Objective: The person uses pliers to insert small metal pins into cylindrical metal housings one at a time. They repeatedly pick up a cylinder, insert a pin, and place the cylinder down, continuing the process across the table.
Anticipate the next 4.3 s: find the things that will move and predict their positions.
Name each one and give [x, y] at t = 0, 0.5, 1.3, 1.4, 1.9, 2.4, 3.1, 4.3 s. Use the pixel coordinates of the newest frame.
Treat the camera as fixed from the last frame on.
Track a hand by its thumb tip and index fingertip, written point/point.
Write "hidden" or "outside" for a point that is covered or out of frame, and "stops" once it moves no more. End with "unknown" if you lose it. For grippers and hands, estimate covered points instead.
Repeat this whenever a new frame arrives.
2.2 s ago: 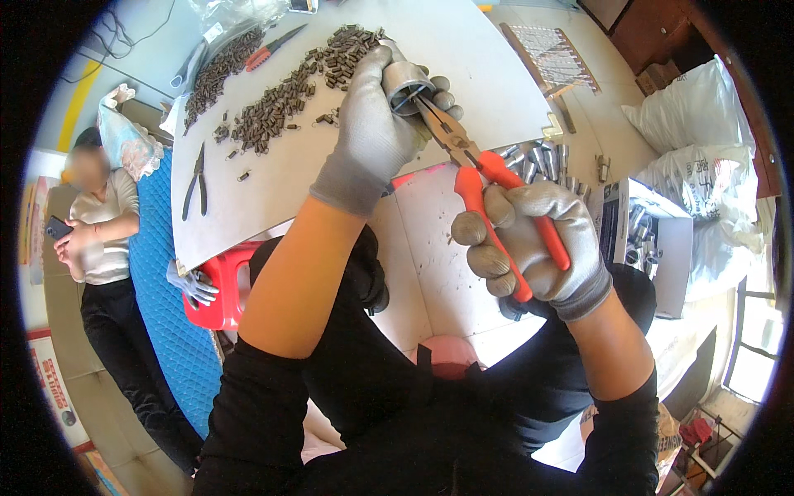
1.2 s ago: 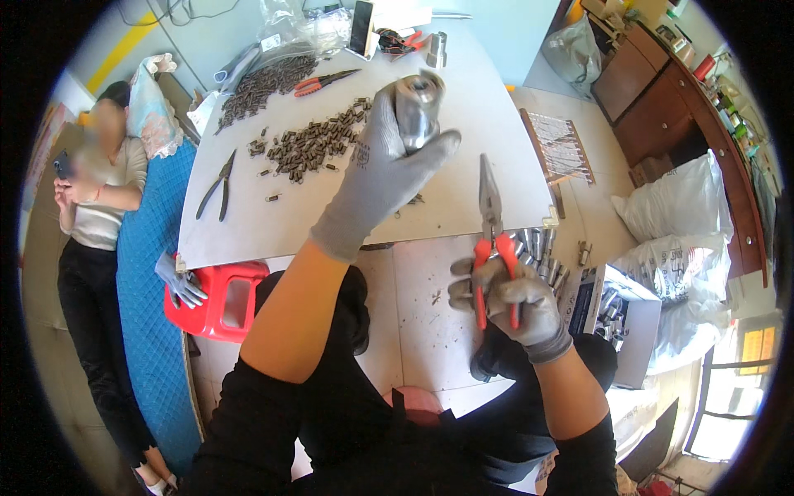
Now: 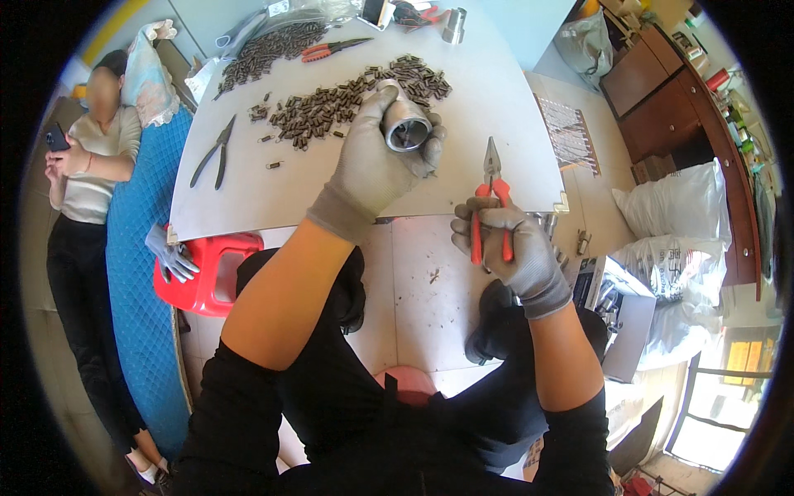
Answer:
red-handled needle-nose pliers: [493, 195] [463, 227] [442, 232] [443, 230] [454, 216] [470, 203] [458, 202] [501, 218]
silver cylindrical metal housing: [402, 120] [340, 77] [359, 95] [360, 95] [373, 104] [419, 115] [430, 123] [434, 120]
small dark metal spring: hidden hidden [401, 173] [401, 172] [405, 118] hidden hidden hidden
left hand: [388, 85]/[417, 103] [308, 58]/[345, 60] [335, 71]/[367, 82] [335, 72]/[366, 83] [349, 82]/[390, 83] [405, 83]/[443, 104] [421, 93]/[447, 114] [415, 86]/[449, 107]
right hand: [486, 217]/[471, 203] [467, 269]/[454, 255] [447, 264]/[439, 267] [446, 262]/[438, 266] [465, 256]/[443, 262] [463, 236]/[446, 246] [441, 241]/[454, 249] [529, 241]/[500, 249]

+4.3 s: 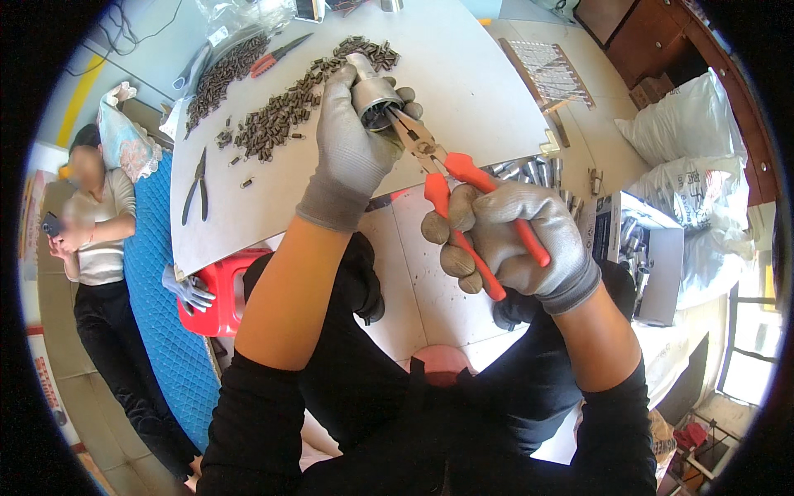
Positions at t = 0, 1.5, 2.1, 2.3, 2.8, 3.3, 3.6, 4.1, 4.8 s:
red-handled needle-nose pliers: [449, 176] [621, 251] [634, 204] [639, 205] [637, 206] [565, 245] [513, 298] [479, 326] [516, 303]
silver cylindrical metal housing: [372, 93] [624, 229] hidden hidden hidden hidden hidden hidden hidden
silver cylindrical metal housing: hidden hidden hidden hidden hidden [517, 241] [492, 296] [472, 294] [465, 302]
left hand: [340, 67]/[384, 75] [498, 231]/[487, 231] [439, 225]/[439, 206] [455, 205]/[450, 186] [457, 188]/[450, 187] [493, 260]/[489, 226] [490, 328]/[484, 294] [486, 328]/[494, 266] [461, 308]/[491, 251]
right hand: [489, 194]/[458, 211] [631, 234]/[629, 228] [646, 198]/[632, 188] [654, 200]/[636, 191] [651, 203]/[632, 196] [567, 236]/[554, 229] [542, 267]/[514, 255] [492, 286]/[463, 283] [516, 302]/[491, 282]

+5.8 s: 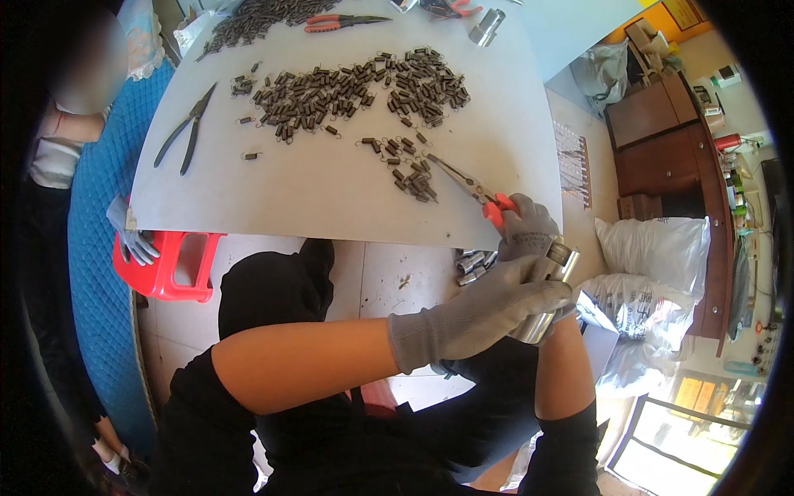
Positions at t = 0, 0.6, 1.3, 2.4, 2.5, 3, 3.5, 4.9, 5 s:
red-handled needle-nose pliers: [496, 206] [487, 202] [497, 277] [516, 282] [510, 273] [500, 257] [523, 286] [537, 302] [540, 301]
silver cylindrical metal housing: [545, 293] [539, 285] [455, 92] [466, 137] [469, 142] [473, 150] [470, 148] [547, 253] [557, 261]
small dark metal spring: hidden [420, 154] hidden [487, 151] [481, 152] hidden hidden hidden hidden
left hand: [564, 290]/[557, 295] [555, 273]/[557, 282] [412, 43]/[479, 68] [445, 93]/[498, 127] [453, 99]/[498, 135] [464, 108]/[499, 144] [472, 111]/[497, 141] [549, 274]/[566, 228] [558, 287]/[577, 237]
right hand: [504, 234]/[508, 217] [495, 228]/[497, 209] [497, 331]/[474, 320] [507, 330]/[488, 312] [491, 327]/[483, 309] [469, 314]/[472, 290] [505, 330]/[495, 313] [570, 277]/[523, 250] [579, 282]/[532, 254]

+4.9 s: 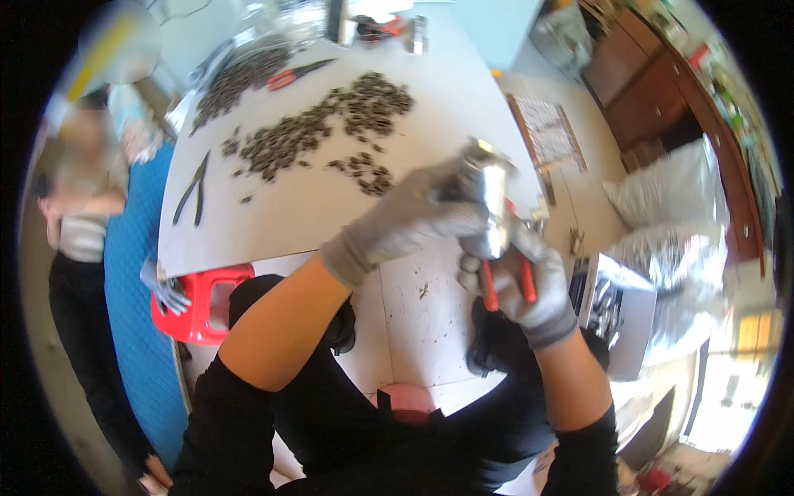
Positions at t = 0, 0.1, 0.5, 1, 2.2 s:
red-handled needle-nose pliers: [506, 254] [510, 253] [507, 212] [460, 182] [451, 172]
silver cylindrical metal housing: [486, 198] [496, 202] [456, 147] [527, 177] [458, 139]
left hand: [488, 214]/[503, 171] [498, 222]/[516, 176] [477, 143]/[478, 141] [526, 178]/[508, 165] [461, 137]/[478, 136]
right hand: [529, 218]/[478, 210] [541, 220]/[489, 211] [506, 206]/[494, 204] [469, 202]/[467, 190] [479, 205]/[480, 183]

